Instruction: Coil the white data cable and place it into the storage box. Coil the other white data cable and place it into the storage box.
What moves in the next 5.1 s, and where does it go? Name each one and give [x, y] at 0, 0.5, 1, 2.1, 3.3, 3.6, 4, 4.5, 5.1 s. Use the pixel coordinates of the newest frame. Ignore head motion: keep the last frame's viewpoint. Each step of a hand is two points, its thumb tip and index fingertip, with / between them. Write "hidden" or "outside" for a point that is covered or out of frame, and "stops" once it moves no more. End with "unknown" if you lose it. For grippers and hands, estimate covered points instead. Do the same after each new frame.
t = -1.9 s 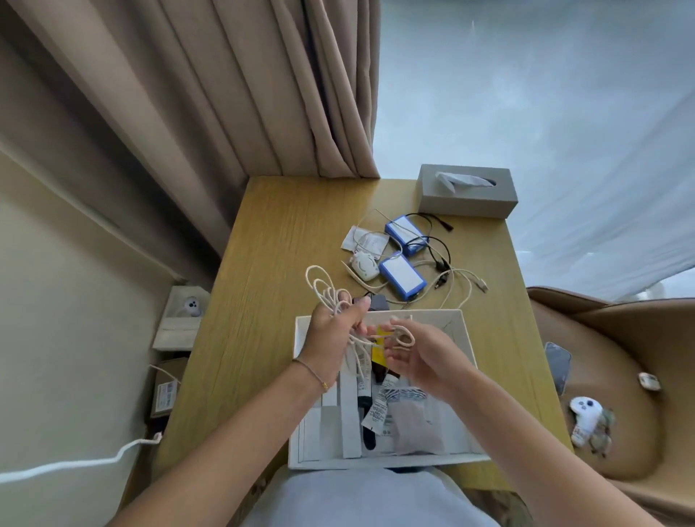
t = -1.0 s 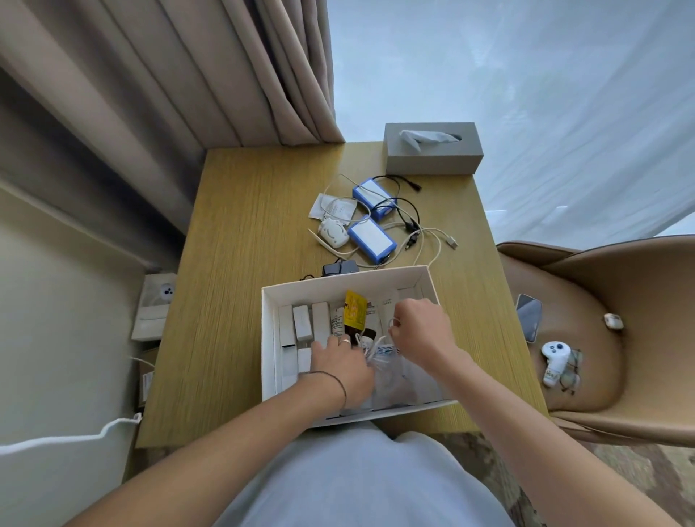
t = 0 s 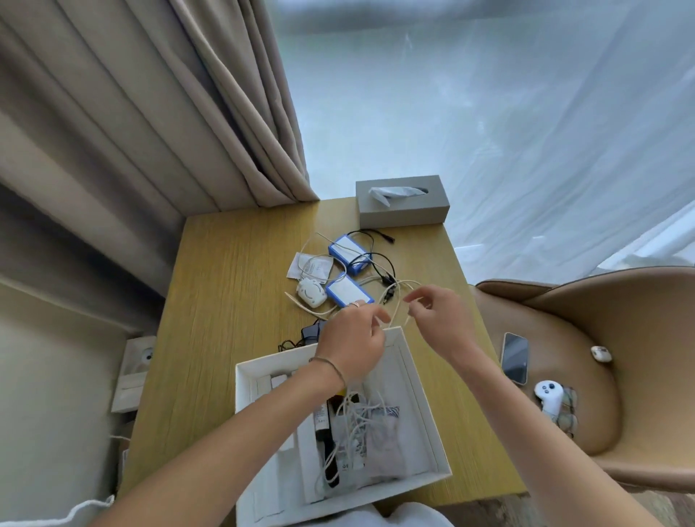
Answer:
white data cable: [402, 289] [411, 285] [418, 280] [292, 250] [165, 233] [201, 307] [278, 241] [261, 228] [229, 239]
white plug adapter: [311, 292] [311, 292] [311, 292] [311, 292] [333, 291] [334, 282] stops
left hand: [376, 322]/[389, 318] [403, 308]/[404, 313] [416, 290]/[414, 296] [252, 255]/[266, 279] [133, 209]/[145, 227] [146, 262]/[172, 272] [307, 299]/[291, 275] [251, 237]/[257, 275] [207, 240]/[215, 276]
right hand: [413, 304]/[402, 301] [434, 296]/[423, 295] [444, 286]/[432, 282] [323, 258]/[332, 272] [328, 286]/[331, 298] [315, 251]/[315, 263] [283, 236]/[267, 238] [321, 236]/[310, 253] [295, 282]/[296, 286]

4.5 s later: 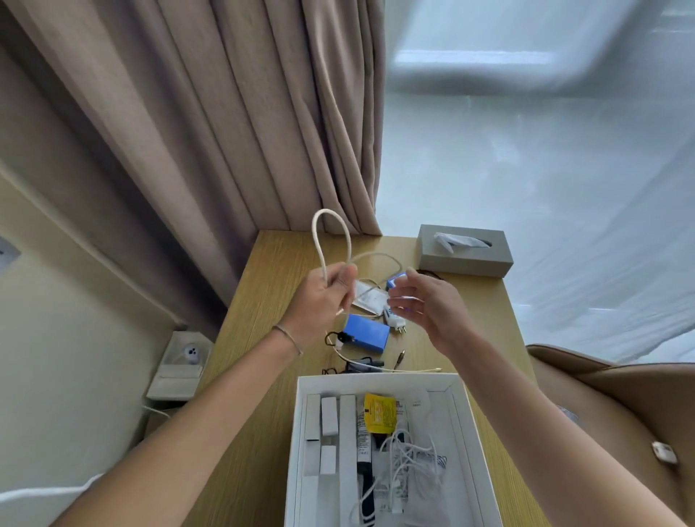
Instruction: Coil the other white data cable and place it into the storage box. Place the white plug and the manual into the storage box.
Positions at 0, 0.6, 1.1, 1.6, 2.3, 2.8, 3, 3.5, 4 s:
white data cable: [343, 255] [309, 259] [338, 350] [358, 417] [393, 431] [392, 443] stops
white plug adapter: [395, 319] [395, 319] [395, 319] [395, 319] [395, 319] [395, 319] [395, 319] [392, 311] [390, 297]
left hand: [354, 264]/[350, 299] [311, 260]/[315, 293] [358, 351]/[343, 387] [363, 432]/[359, 453] [409, 453]/[373, 425] [368, 405]/[353, 400] [376, 380]/[376, 369] [372, 337]/[376, 332] [360, 310]/[365, 311]
right hand: [405, 273]/[391, 287] [366, 311]/[366, 315] [422, 381]/[420, 383] [396, 412]/[402, 428] [415, 412]/[418, 423] [415, 362]/[406, 357] [413, 326]/[405, 315] [400, 316]/[399, 303] [380, 299]/[393, 294]

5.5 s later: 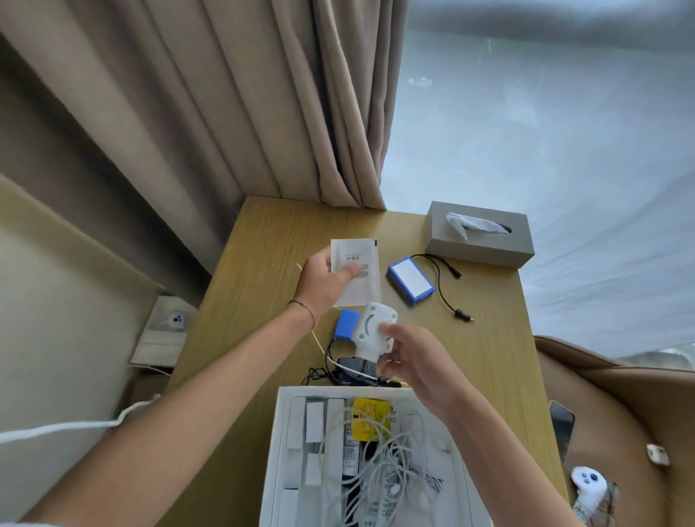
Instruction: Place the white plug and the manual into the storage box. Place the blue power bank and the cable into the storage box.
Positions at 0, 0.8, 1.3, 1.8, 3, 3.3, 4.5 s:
white plug adapter: [374, 331] [318, 492] [313, 504] [308, 501] stops
white manual packet: [355, 271] [256, 422] [282, 433] [350, 445] [369, 471] stops
blue power bank with black leads: [347, 325] [347, 325] [347, 325] [347, 325] [372, 331] [371, 333] [320, 243]
left hand: [358, 263]/[354, 258] [251, 420]/[246, 414] [278, 442]/[269, 432] [344, 444]/[346, 415] [357, 337]/[373, 316] [358, 343]/[368, 314] [359, 259]/[315, 229]
right hand: [378, 328]/[365, 336] [305, 511]/outside [292, 496]/[327, 516] [409, 472]/[419, 503] [420, 336]/[415, 336] [433, 354]/[421, 350] [395, 337]/[377, 320]

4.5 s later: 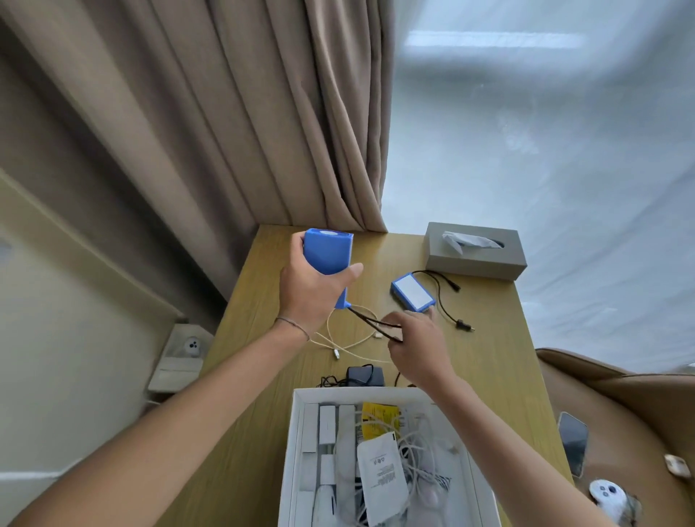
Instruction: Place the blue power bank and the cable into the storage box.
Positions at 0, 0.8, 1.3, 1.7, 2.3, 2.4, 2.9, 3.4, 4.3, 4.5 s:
blue power bank with black leads: [328, 259] [356, 412] [358, 427] [360, 426] [356, 422] [357, 430] stops
blue power bank with white label: [413, 293] [413, 293] [413, 293] [413, 293] [413, 293] [413, 293] [413, 293] [420, 293] [416, 292] [406, 318]
left hand: [361, 266]/[324, 242] [370, 411]/[354, 378] [374, 439]/[352, 409] [373, 442]/[352, 406] [382, 444]/[394, 431] [398, 424]/[412, 419] [418, 315]/[423, 307] [427, 310]/[412, 263] [436, 314]/[412, 250] [411, 283]/[386, 263]
right hand: [398, 340]/[381, 325] [398, 461]/[415, 481] [421, 455]/[418, 469] [423, 450]/[418, 459] [418, 415]/[402, 413] [424, 390]/[409, 389] [470, 317]/[461, 304] [462, 308]/[453, 299] [422, 312]/[422, 307] [424, 328]/[422, 314]

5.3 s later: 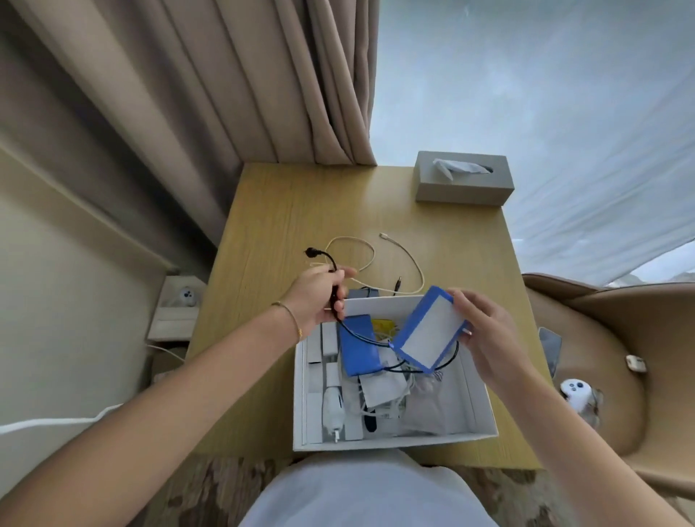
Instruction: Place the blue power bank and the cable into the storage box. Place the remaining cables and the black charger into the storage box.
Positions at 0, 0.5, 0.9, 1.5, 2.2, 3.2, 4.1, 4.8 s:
blue power bank with white label: [431, 329] [416, 402] [433, 406] [433, 405] [434, 397] stops
thin cream cable: [364, 266] [364, 266] [364, 266] [364, 266] [372, 261] [355, 182] [403, 247] [339, 246]
left hand: [339, 275]/[355, 279] [362, 356]/[355, 372] [390, 381]/[380, 398] [394, 381]/[387, 385] [347, 266]/[352, 257] [335, 112]/[356, 133] [390, 179]/[379, 214] [330, 166]/[336, 194]
right hand: [449, 295]/[440, 295] [413, 366]/[412, 362] [417, 366]/[413, 361] [425, 371]/[424, 364] [412, 263]/[403, 266] [341, 211]/[340, 195] [385, 181]/[398, 212] [413, 238]/[410, 255]

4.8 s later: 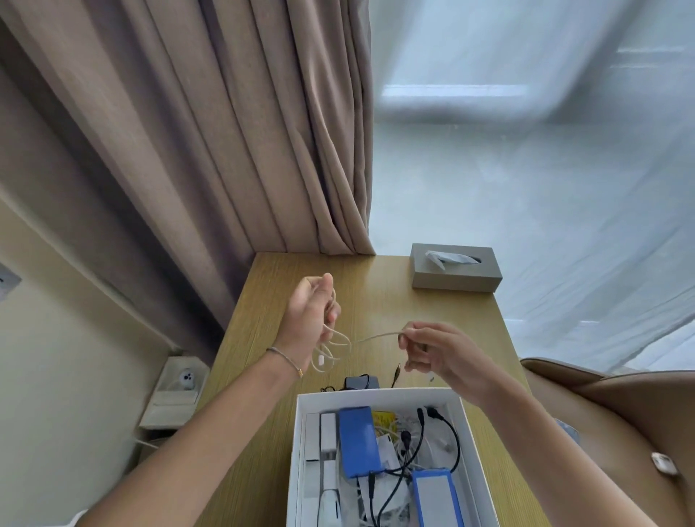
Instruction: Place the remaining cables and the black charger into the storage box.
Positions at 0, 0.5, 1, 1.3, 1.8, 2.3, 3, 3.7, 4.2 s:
thin cream cable: [337, 339] [369, 402] [368, 454] [386, 488] outside [359, 491] stops
black charger with cord: [361, 382] [361, 382] [361, 382] [361, 382] [361, 382] [361, 382] [367, 388] [353, 363] [339, 311]
left hand: [329, 273]/[334, 295] [407, 351]/[410, 340] [386, 392]/[378, 425] [383, 431]/[387, 470] [408, 470]/[419, 491] [393, 395]/[400, 401] [371, 393]/[371, 368] [364, 355]/[360, 351] [341, 292]/[353, 306]
right hand: [403, 335]/[400, 351] [380, 338]/[377, 346] [412, 368]/[405, 373] [422, 407]/[410, 411] [430, 423]/[417, 429] [418, 386]/[409, 385] [411, 353]/[401, 349] [396, 347]/[386, 344] [344, 344]/[341, 325]

